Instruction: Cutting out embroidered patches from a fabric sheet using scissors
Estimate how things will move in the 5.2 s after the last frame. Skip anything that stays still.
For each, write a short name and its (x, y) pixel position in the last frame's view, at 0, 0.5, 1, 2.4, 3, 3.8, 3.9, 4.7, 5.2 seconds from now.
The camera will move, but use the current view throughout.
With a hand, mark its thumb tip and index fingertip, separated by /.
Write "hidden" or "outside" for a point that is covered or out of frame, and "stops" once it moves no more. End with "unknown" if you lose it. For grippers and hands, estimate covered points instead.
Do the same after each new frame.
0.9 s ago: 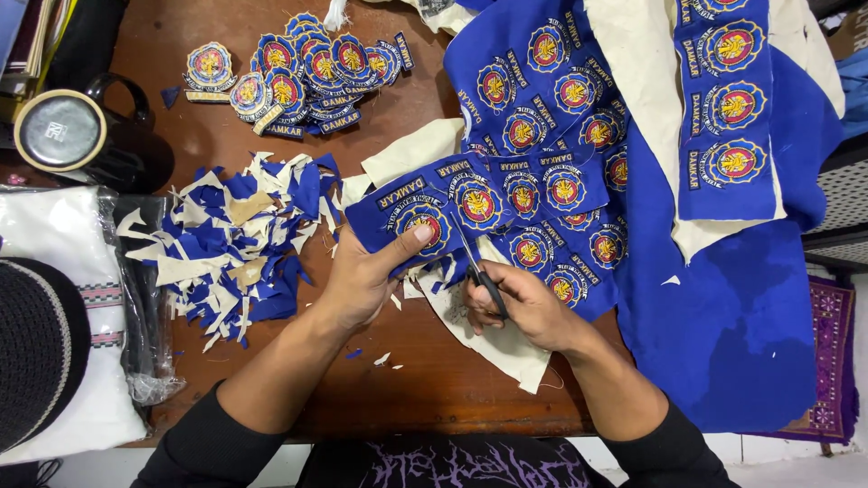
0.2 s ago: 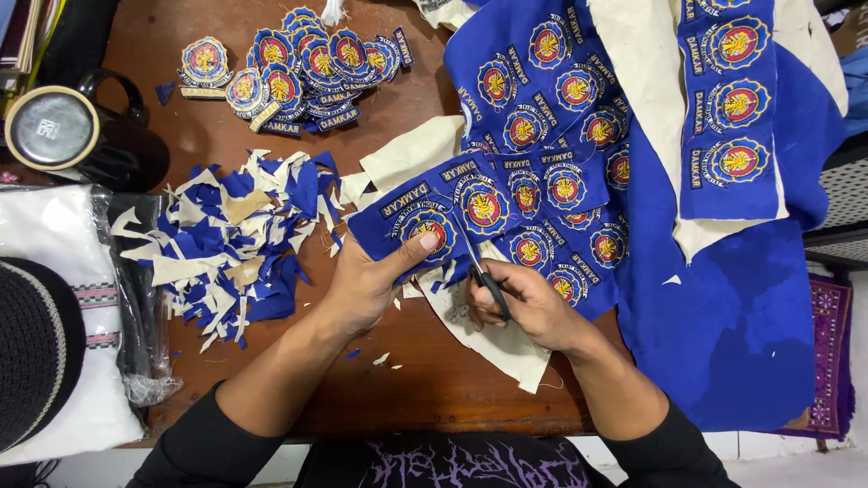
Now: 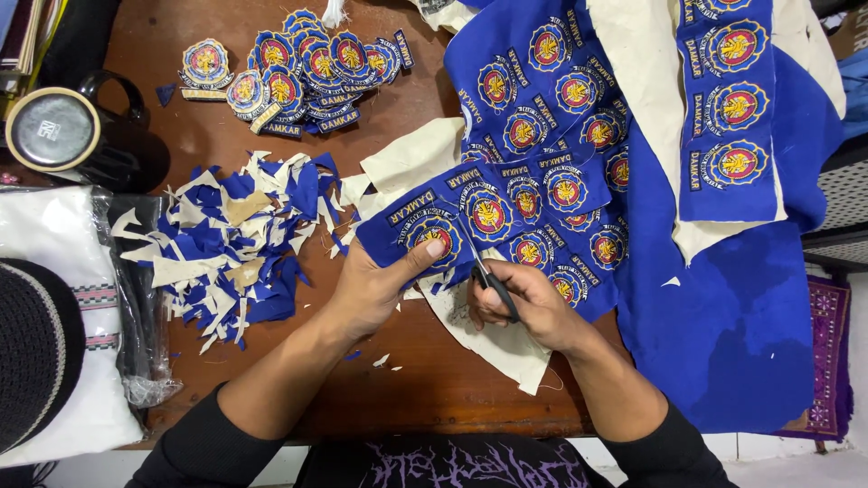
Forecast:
black-handled scissors: (486, 274) (484, 274) (483, 273) (487, 277) (485, 286) (511, 302) stops
square blue embroidered patch: (416, 236) (416, 236) (416, 237) (425, 250) (425, 261) (451, 314) (451, 319) (450, 323) (453, 325)
blue fabric strip of patches: (526, 199) (523, 200) (525, 203) (529, 211) (535, 206) (518, 218) (518, 221) (522, 226) (526, 228)
left hand: (440, 243)/(440, 213) (439, 241)/(439, 209) (441, 243)/(441, 210) (437, 238)/(441, 219) (385, 235)/(445, 221) (454, 304)/(478, 224) (444, 307)/(466, 237) (451, 315)/(476, 237) (455, 313)/(477, 236)
right hand: (483, 294)/(481, 308) (480, 294)/(480, 310) (478, 290)/(478, 308) (476, 292)/(479, 305) (479, 307)/(483, 308) (511, 320)/(527, 332) stops

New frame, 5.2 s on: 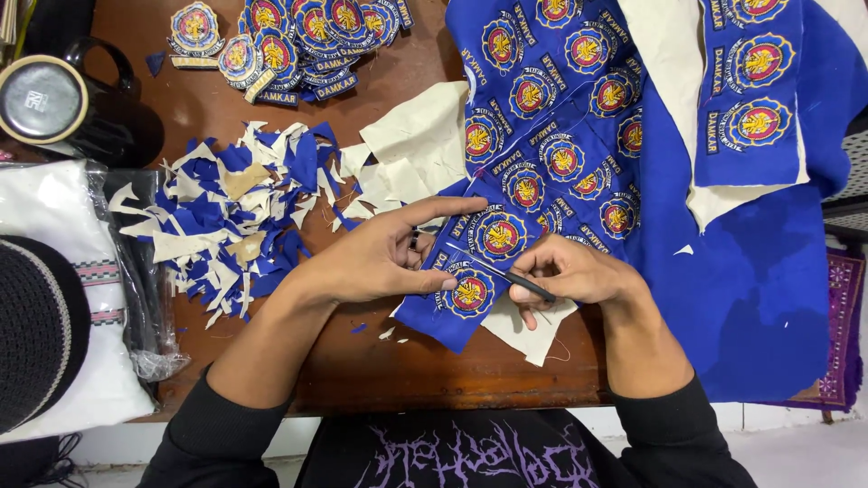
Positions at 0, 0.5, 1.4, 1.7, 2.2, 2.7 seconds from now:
black-handled scissors: (514, 278) (512, 276) (506, 277) (519, 284) (552, 217) (545, 184)
square blue embroidered patch: (454, 297) (459, 306) (466, 337) (447, 298) (418, 158) (476, 188)
blue fabric strip of patches: (528, 191) (525, 194) (520, 204) stops
left hand: (456, 284)/(478, 205) (462, 290)/(484, 211) (470, 313)/(494, 214) (448, 275)/(456, 169) (406, 178)/(386, 167) (431, 198)/(435, 215)
right hand: (510, 295)/(535, 308) (512, 293)/(528, 305) (517, 299)/(525, 314) (521, 302)/(539, 317) (543, 246)/(515, 246) (520, 211)/(514, 201)

